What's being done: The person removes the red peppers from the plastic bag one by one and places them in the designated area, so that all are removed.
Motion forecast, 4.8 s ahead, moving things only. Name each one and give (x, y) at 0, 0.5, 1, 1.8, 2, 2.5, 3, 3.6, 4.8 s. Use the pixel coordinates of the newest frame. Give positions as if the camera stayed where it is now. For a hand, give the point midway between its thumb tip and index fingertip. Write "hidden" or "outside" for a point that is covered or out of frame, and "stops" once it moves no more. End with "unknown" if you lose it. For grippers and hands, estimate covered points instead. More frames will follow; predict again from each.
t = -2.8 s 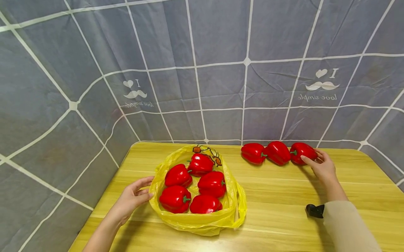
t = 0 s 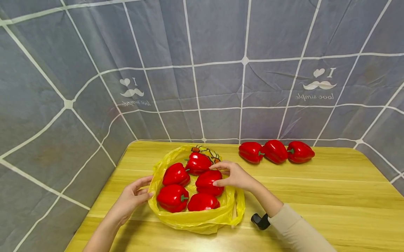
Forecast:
red bell pepper: (209, 183) (209, 184) (209, 181) (235, 163) (244, 164) (258, 172) (259, 176) (256, 174) (253, 171)
right hand: (210, 176) (209, 182) (210, 178) (240, 161) (250, 161) (262, 170) (262, 173) (258, 171) (255, 167)

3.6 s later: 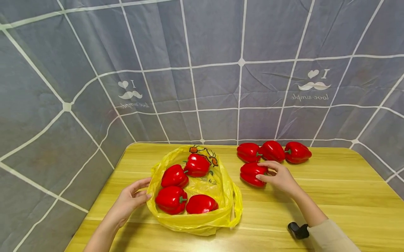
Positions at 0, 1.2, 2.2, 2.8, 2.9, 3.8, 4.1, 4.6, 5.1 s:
red bell pepper: (254, 174) (251, 171) (248, 179) (250, 182) stops
right hand: (256, 171) (253, 167) (243, 170) (213, 192) (208, 195) (197, 209) (197, 211) (198, 212) (199, 207)

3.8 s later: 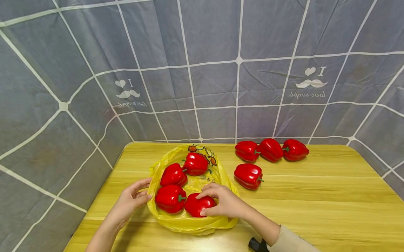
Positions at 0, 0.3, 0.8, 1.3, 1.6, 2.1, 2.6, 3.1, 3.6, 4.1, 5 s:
red bell pepper: (199, 205) (199, 205) (200, 205) (200, 200) (200, 195) (203, 187) (211, 180) (223, 172) (248, 163) (273, 163) (281, 172)
right hand: (196, 207) (196, 209) (197, 210) (198, 204) (198, 199) (200, 191) (209, 184) (223, 176) (248, 167) (274, 166) (280, 174)

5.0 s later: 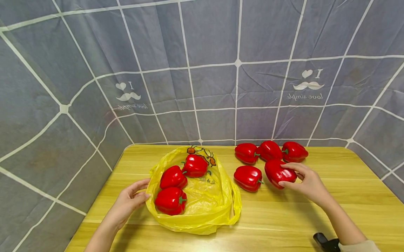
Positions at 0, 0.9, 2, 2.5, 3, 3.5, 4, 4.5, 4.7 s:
right hand: (279, 175) (277, 177) (272, 170) (273, 166) (263, 152) (229, 144) (198, 147) (187, 152) (188, 156)

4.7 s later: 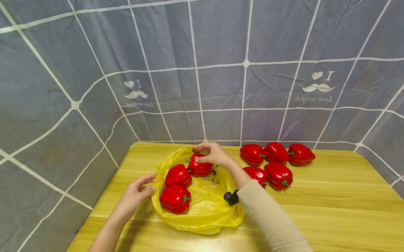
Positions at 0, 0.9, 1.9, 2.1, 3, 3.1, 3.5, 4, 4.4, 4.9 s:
red bell pepper: (201, 166) (199, 166) (198, 166) (198, 165) (209, 159) (215, 158) (246, 151) (282, 152) (299, 157) (309, 167)
right hand: (193, 155) (193, 167) (193, 165) (193, 165) (206, 158) (212, 156) (244, 149) (281, 150) (297, 157) (309, 164)

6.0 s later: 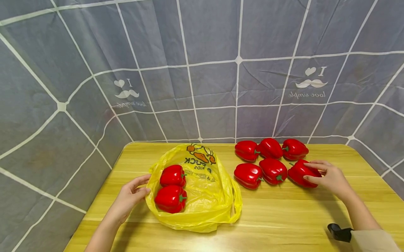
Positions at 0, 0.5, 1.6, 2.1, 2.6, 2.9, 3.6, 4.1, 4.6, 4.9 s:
right hand: (303, 171) (299, 168) (297, 161) (274, 150) (235, 147) (211, 148) (176, 163) (168, 172) (169, 177) (169, 176)

